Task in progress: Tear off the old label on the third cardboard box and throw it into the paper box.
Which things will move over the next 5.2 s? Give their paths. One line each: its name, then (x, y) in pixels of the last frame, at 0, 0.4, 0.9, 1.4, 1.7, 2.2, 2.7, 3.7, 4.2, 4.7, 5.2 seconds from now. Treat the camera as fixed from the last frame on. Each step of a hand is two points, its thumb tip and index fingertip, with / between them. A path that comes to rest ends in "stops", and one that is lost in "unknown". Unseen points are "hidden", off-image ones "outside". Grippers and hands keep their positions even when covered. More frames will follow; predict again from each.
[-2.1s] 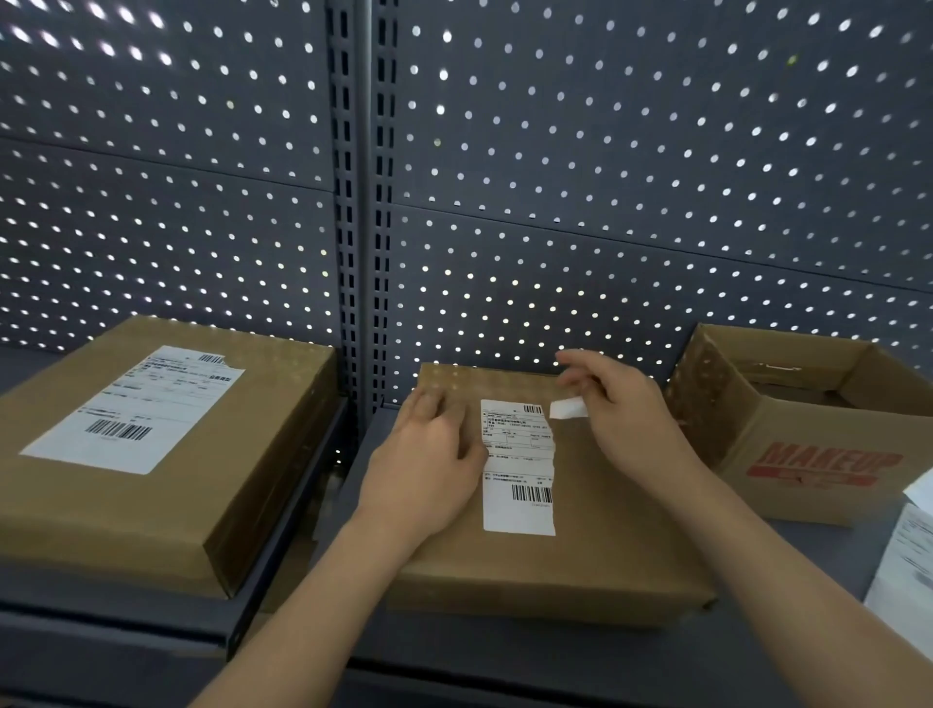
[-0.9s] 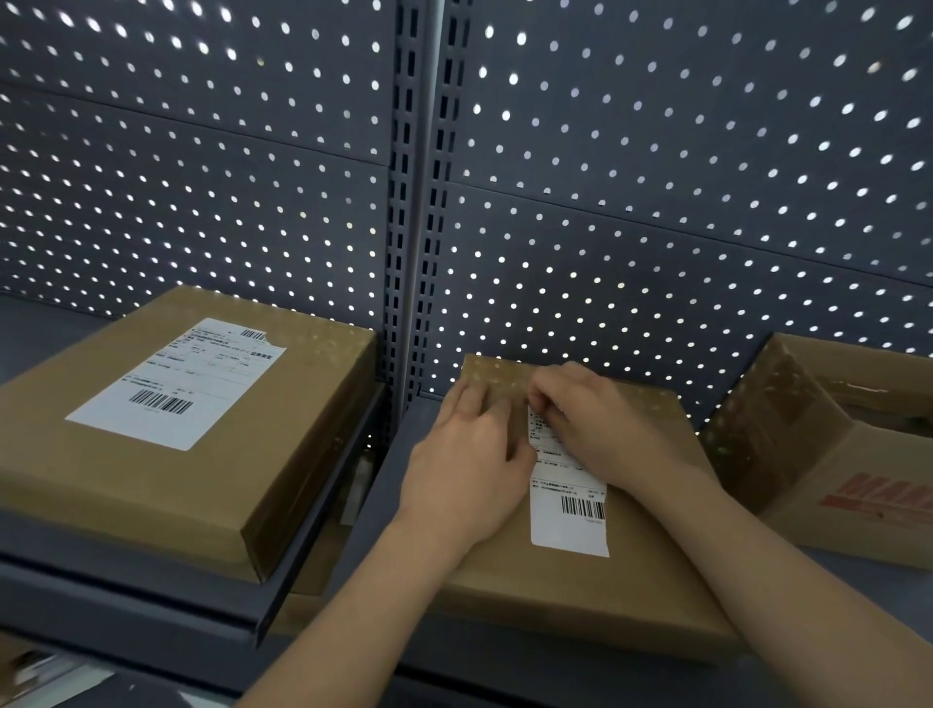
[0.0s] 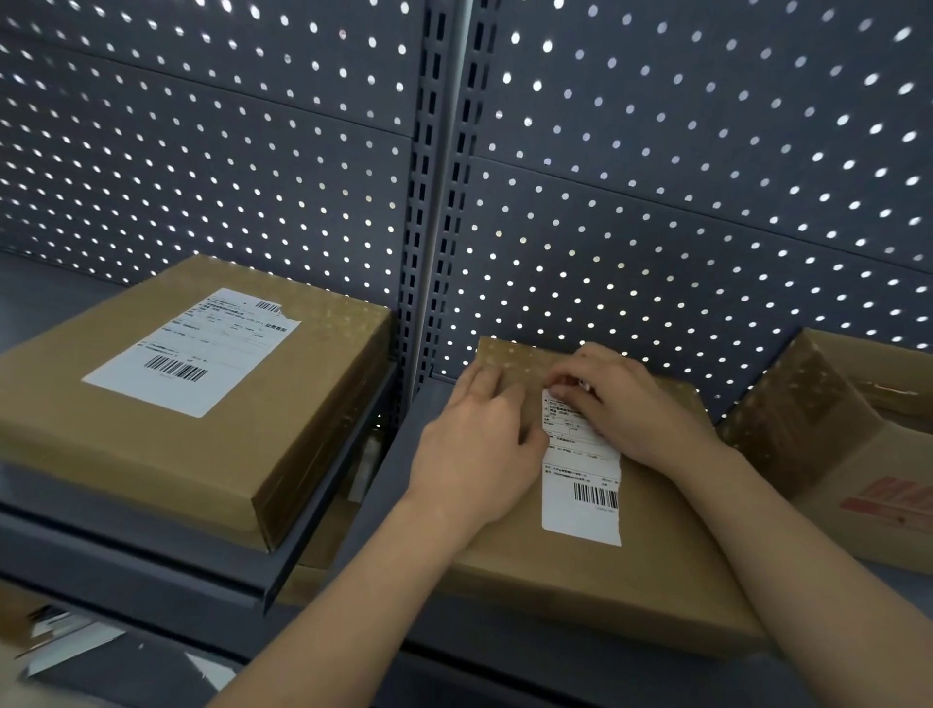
right hand: (552, 386)/(543, 385) (548, 379)/(549, 383) (548, 391)/(539, 390) (559, 387)/(559, 394) (562, 386)/(564, 391) (572, 392)/(560, 369) (581, 391)/(558, 377) (609, 389)/(599, 398) (599, 410)/(602, 411) (598, 395)/(594, 409) (582, 390)/(582, 417)

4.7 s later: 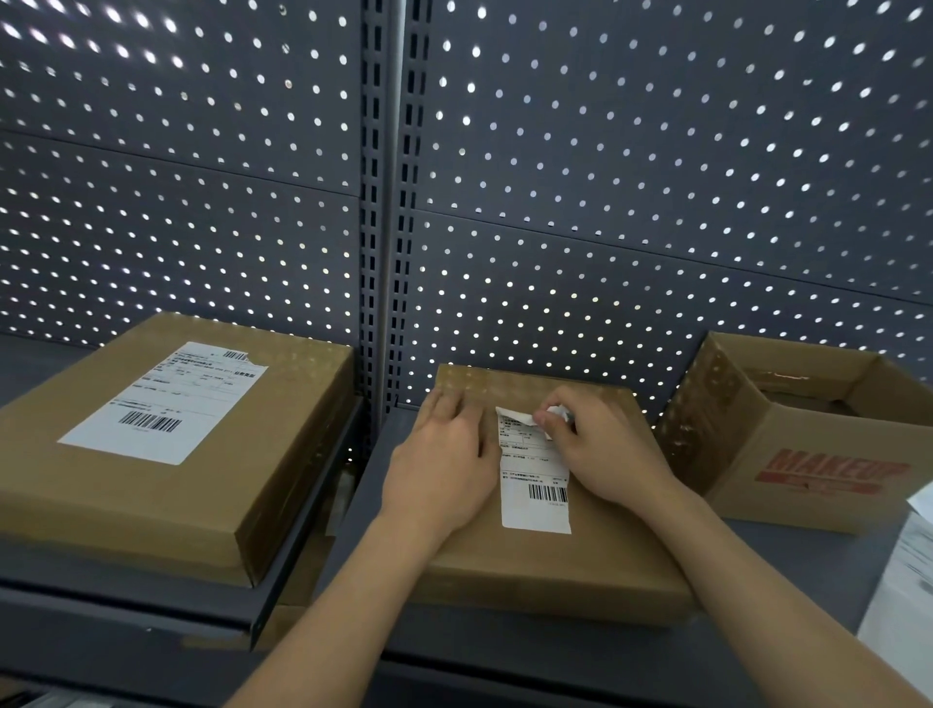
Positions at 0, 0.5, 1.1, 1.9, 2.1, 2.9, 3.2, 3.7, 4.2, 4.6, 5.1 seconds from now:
torn old shipping label: (534, 472) (534, 474) (534, 472) (538, 478) (539, 476) (551, 458) (560, 462) (618, 445) (642, 471) (661, 486) (831, 451)
left hand: (491, 418)/(485, 410) (489, 427)/(485, 423) (473, 422)/(480, 399) (475, 424)/(479, 392) (476, 425)/(481, 395) (479, 424)/(483, 398) (484, 427)/(483, 404) (486, 430)/(482, 413) (508, 437)/(507, 416) (561, 458)/(549, 428) (680, 500)/(616, 444)
right hand: (542, 406)/(541, 419) (527, 403)/(529, 427) (542, 398)/(534, 364) (534, 441)/(530, 425) (539, 436)/(532, 423) (547, 428)/(594, 343) (561, 426)/(572, 410) (596, 414)/(628, 392) (601, 456)/(681, 345) (704, 445)/(669, 396) (873, 461)/(880, 437)

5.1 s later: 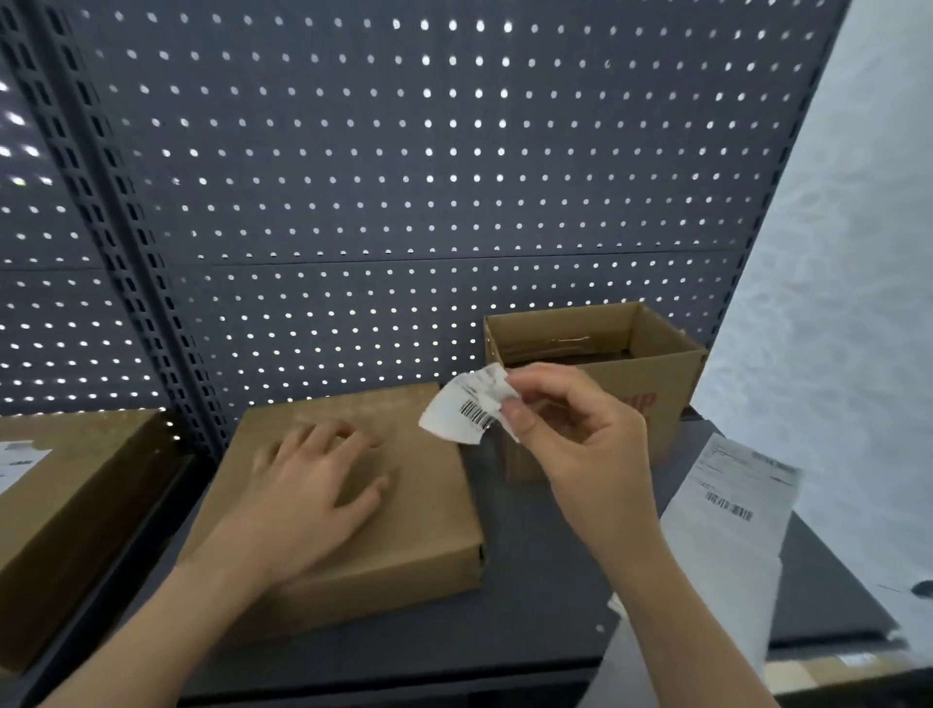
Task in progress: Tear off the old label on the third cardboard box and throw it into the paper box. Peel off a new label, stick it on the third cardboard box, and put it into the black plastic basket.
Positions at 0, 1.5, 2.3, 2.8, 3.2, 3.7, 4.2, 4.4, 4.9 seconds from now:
new white shipping label: hidden hidden hidden hidden (717, 551) (700, 584) (668, 589) (666, 589) (679, 604)
strip of labels on backing paper: (722, 555) (722, 555) (700, 593) (680, 604) (675, 632) (684, 663) (644, 683) (636, 690) (653, 707)
left hand: (389, 479)/(383, 440) (506, 473)/(515, 455) (666, 581)/(669, 532) (672, 545)/(655, 505) (659, 548)/(648, 556) (670, 616)/(670, 609) (636, 602)/(652, 615) (635, 605)/(653, 620) (632, 628)/(632, 654)
right hand: (506, 405)/(503, 383) (581, 329)/(564, 314) (740, 578)/(769, 550) (731, 605)/(748, 558) (729, 649)/(763, 656) (717, 625)/(719, 598) (660, 612)/(657, 591) (646, 608)/(648, 594) (693, 597)/(682, 610)

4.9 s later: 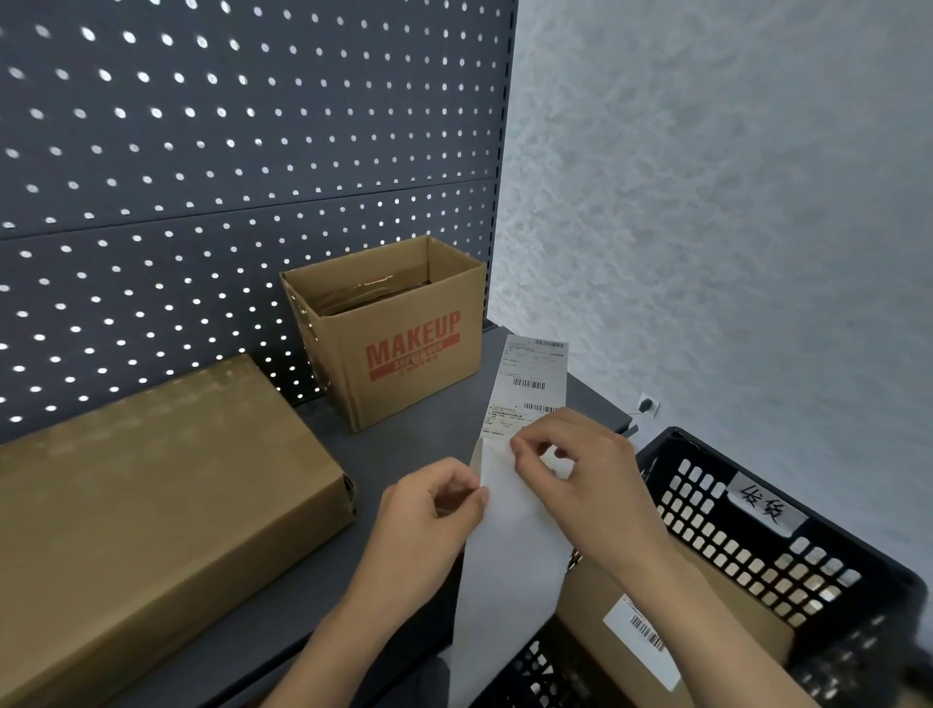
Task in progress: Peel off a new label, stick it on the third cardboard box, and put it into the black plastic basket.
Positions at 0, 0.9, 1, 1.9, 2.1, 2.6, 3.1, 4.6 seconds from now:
new white shipping label: (510, 455) (528, 400) (532, 391) (591, 258) (549, 284) (481, 329) (375, 363) (95, 438)
strip of labels on backing paper: (510, 526) (499, 513) (499, 505) (506, 466) (509, 462) (483, 403) stops
left hand: (485, 489)/(489, 506) (458, 541)/(447, 547) (457, 542)/(449, 548) (437, 490)/(436, 501) (436, 489)/(440, 496) (417, 397)/(425, 418) (351, 386)/(377, 372) (7, 500)/outside
right hand: (518, 444)/(513, 456) (527, 347)/(516, 355) (531, 332)/(519, 343) (658, 167)/(632, 181) (603, 202)/(587, 211) (522, 258)/(513, 271) (394, 416)/(385, 414) (128, 401)/(127, 413)

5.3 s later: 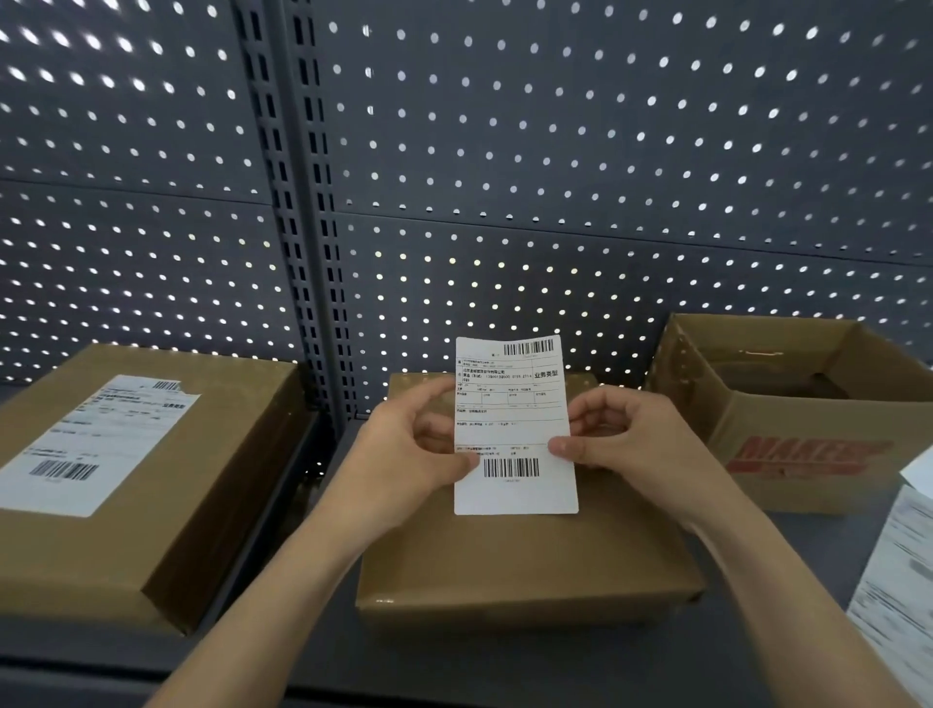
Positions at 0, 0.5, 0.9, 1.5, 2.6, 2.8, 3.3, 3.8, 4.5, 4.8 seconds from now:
new white shipping label: (513, 425) (510, 430) (514, 435) (510, 455) (505, 457) (504, 454) stops
left hand: (480, 459)/(471, 376) (490, 495)/(458, 349) (486, 504)/(477, 370) (485, 479)/(463, 367) (476, 391)/(446, 350) (466, 379)/(447, 365) (466, 408)/(468, 377) (466, 422)/(465, 375) (482, 427)/(473, 377) (473, 426)/(453, 377)
right hand: (551, 450)/(561, 426) (542, 477)/(555, 430) (545, 485)/(559, 436) (541, 476)/(564, 396) (515, 389)/(535, 375) (515, 378)/(534, 375) (515, 404)/(503, 367) (511, 423)/(497, 384) (507, 423)/(497, 383) (523, 417)/(524, 376)

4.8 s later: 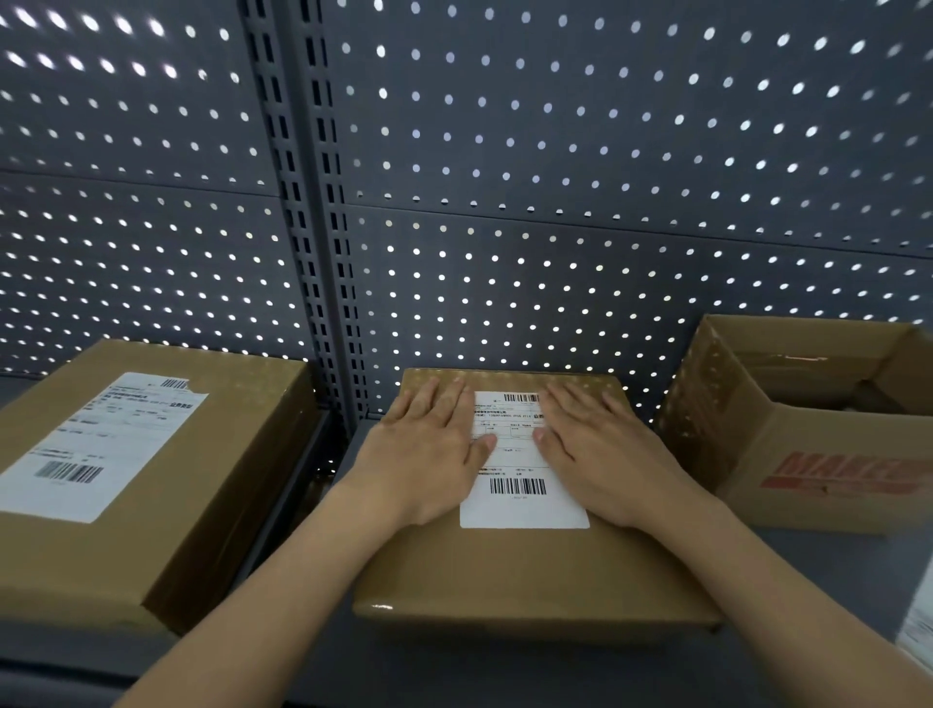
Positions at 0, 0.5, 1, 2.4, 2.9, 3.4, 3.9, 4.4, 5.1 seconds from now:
flat brown cardboard box: (528, 499) (528, 499) (528, 499) (496, 574) outside hidden outside outside outside
new white shipping label: (518, 458) (513, 459) (523, 464) (487, 539) outside hidden outside outside outside
left hand: (488, 432)/(467, 379) (505, 489)/(491, 408) (489, 494)/(480, 410) (401, 583)/(378, 436) outside/(712, 626) unknown
right hand: (541, 424)/(542, 379) (544, 484)/(522, 422) (579, 476)/(576, 425) (604, 613)/(668, 543) outside unknown

